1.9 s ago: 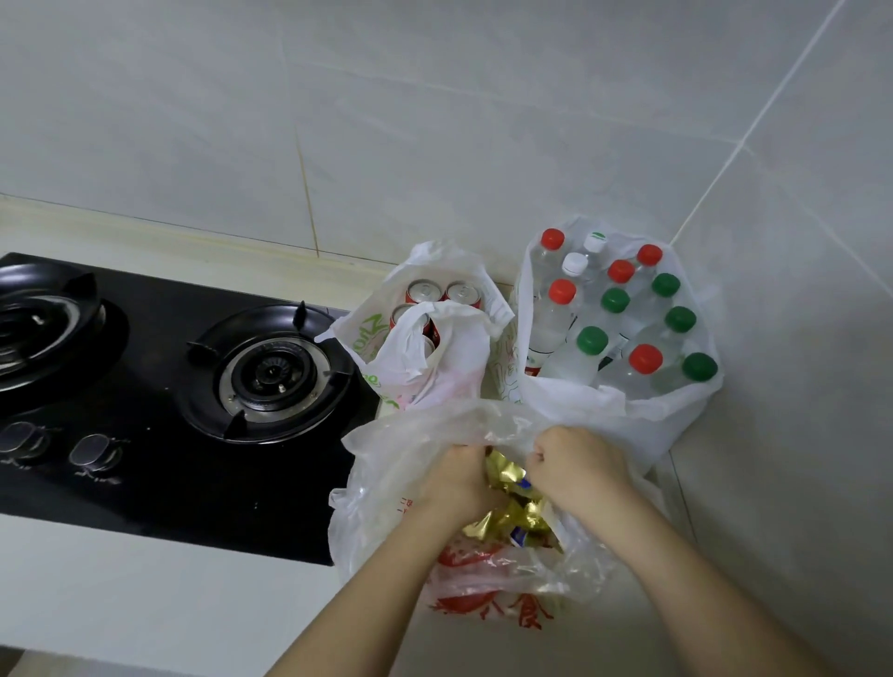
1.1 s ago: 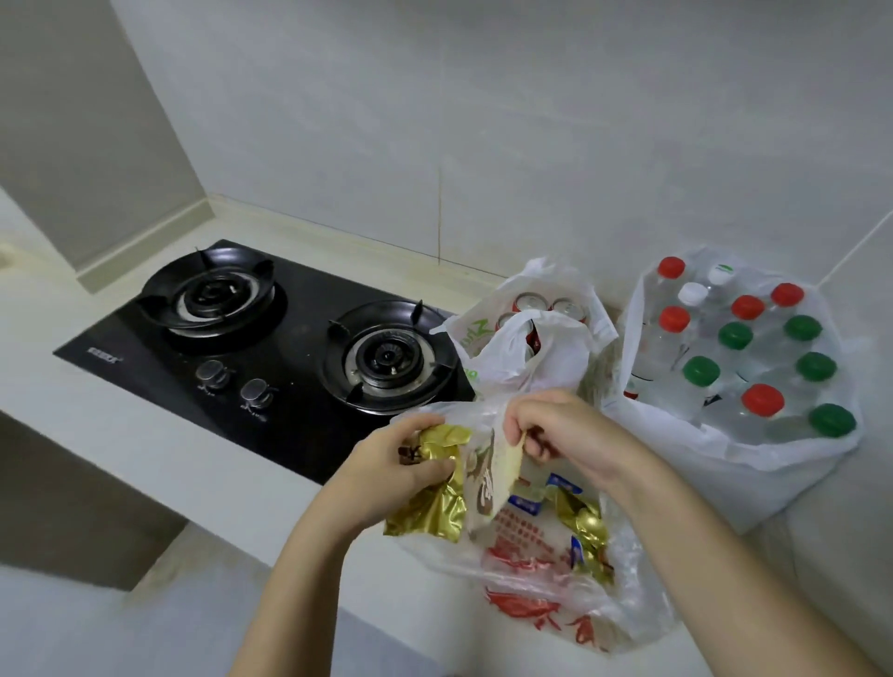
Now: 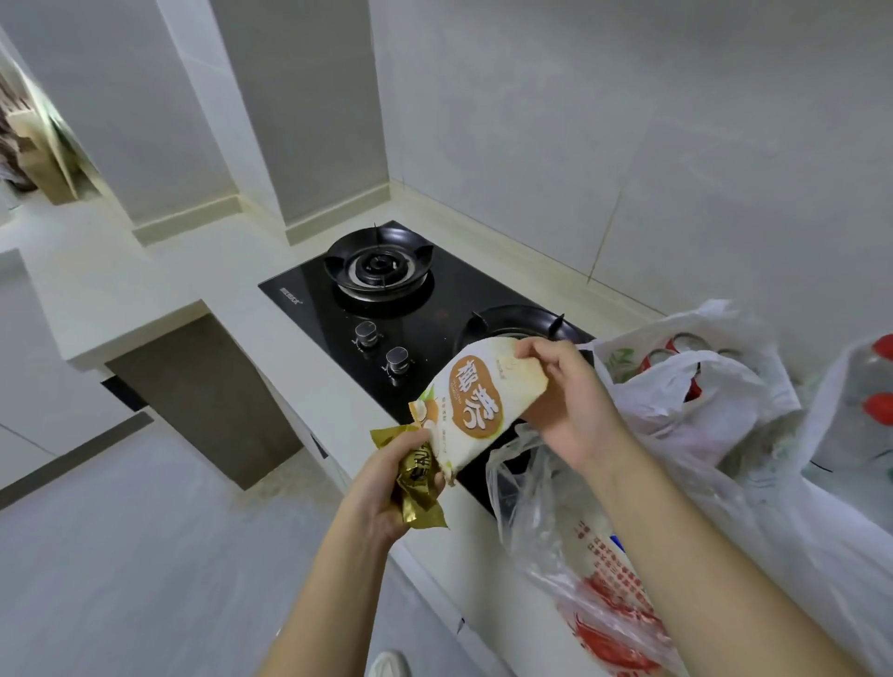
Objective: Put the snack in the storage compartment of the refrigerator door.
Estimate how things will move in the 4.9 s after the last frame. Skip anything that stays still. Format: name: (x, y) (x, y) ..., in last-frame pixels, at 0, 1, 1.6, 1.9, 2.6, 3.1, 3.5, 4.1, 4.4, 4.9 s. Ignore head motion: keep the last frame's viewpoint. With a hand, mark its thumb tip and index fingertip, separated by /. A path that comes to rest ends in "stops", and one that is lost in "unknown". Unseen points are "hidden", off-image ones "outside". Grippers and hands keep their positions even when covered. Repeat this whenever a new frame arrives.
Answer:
white desiccated coconut pouch: (477, 398) (345, 362) outside outside hidden hidden hidden hidden hidden hidden
gold foil snack packet: (414, 475) (237, 512) outside hidden hidden hidden hidden hidden hidden hidden
left hand: (439, 436)/(443, 443) (227, 459)/(234, 455) outside unknown
right hand: (522, 347)/(515, 359) (323, 386)/(322, 365) outside outside unknown

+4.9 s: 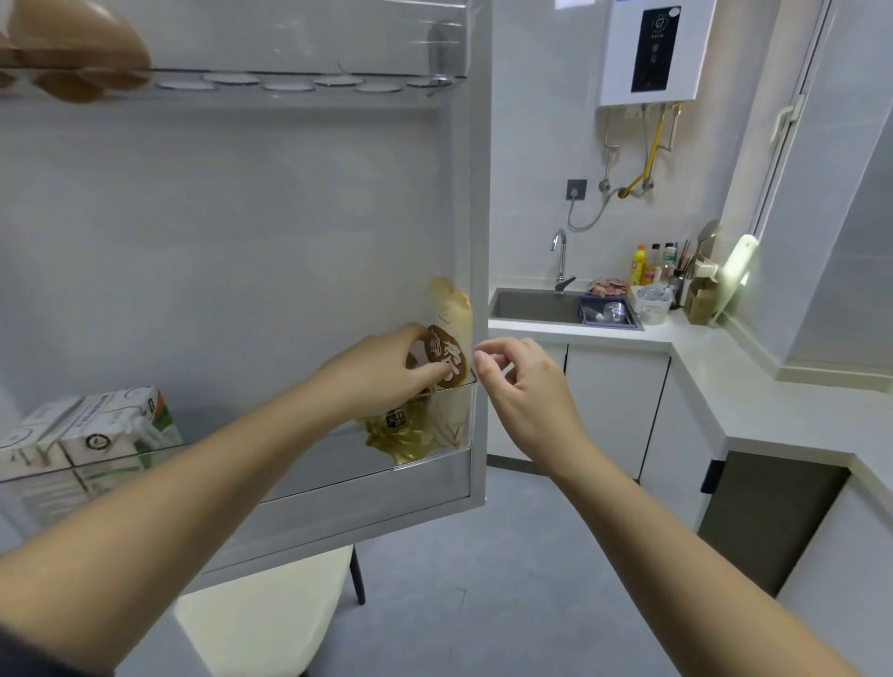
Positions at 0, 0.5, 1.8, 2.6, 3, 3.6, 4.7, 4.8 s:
left hand: (456, 361)/(436, 333) (463, 373)/(401, 329) outside unknown
right hand: (479, 350)/(473, 349) (619, 400)/(610, 375) outside unknown

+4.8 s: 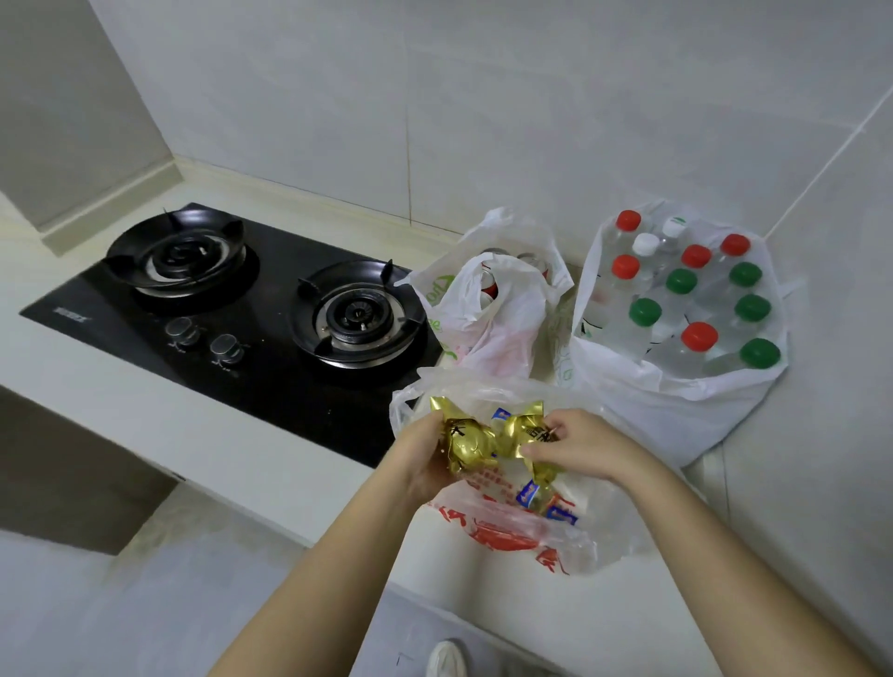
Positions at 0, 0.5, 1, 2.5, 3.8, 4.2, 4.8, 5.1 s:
gold foil snack packet: (467, 441) (336, 467) outside hidden hidden hidden hidden hidden
gold foil snack packet: (527, 436) (396, 415) (109, 525) hidden hidden hidden hidden hidden
left hand: (460, 420)/(477, 426) (356, 420)/(379, 438) outside/(66, 586) unknown
right hand: (516, 451)/(533, 444) (384, 399)/(386, 409) (106, 487)/(129, 504) unknown

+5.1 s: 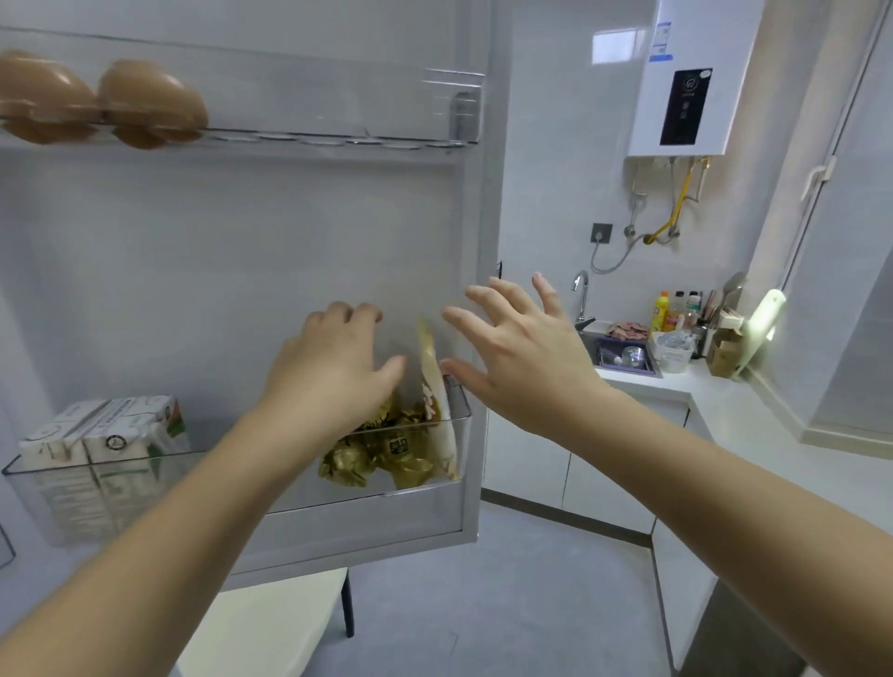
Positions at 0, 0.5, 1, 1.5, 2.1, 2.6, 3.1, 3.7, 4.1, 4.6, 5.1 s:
left hand: (403, 347)/(379, 306) (810, 451)/(772, 366) outside outside unknown
right hand: (443, 355)/(453, 316) (848, 471)/(839, 407) outside unknown

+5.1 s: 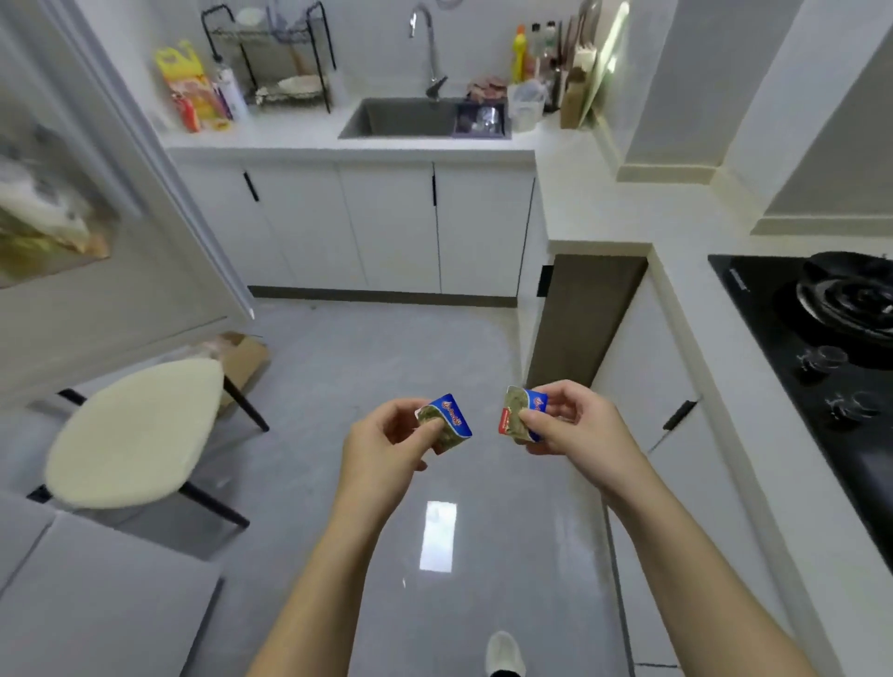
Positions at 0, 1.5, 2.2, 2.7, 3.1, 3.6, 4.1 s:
small blue and gold butter pack: (444, 423) outside outside outside hidden hidden hidden
small blue and gold butter pack: (523, 415) outside outside outside outside hidden hidden
left hand: (433, 425)/(439, 412) outside outside outside outside (471, 209)/(441, 88) (815, 434)/(825, 361)
right hand: (522, 413)/(524, 402) outside outside outside outside (511, 237)/(529, 142) (865, 463)/outside

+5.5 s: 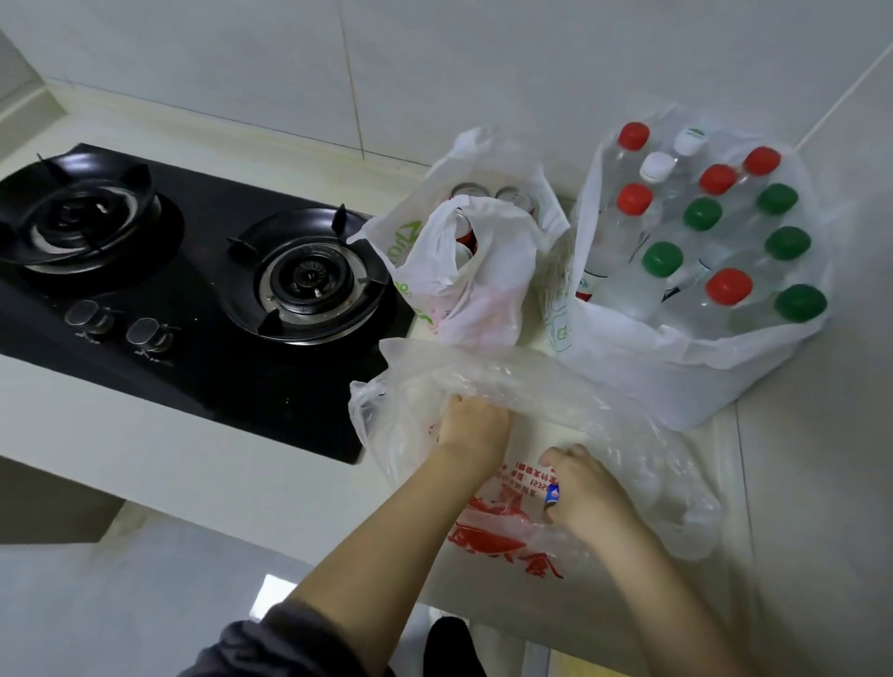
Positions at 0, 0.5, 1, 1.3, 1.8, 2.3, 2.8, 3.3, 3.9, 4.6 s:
small blue and gold butter pack: hidden (489, 428) (496, 438) (494, 438) (356, 471) outside hidden hidden hidden hidden
small blue and gold butter pack: (551, 497) (547, 504) (544, 512) (537, 494) (450, 457) outside hidden hidden hidden hidden
left hand: (483, 427)/(486, 427) (476, 464)/(492, 425) (482, 441)/(483, 415) (502, 452)/(487, 425) (384, 460)/(371, 448) outside unknown
right hand: (555, 504)/(540, 458) (544, 489)/(536, 456) (563, 496)/(540, 478) (540, 475)/(537, 477) (450, 435)/(443, 436) outside unknown

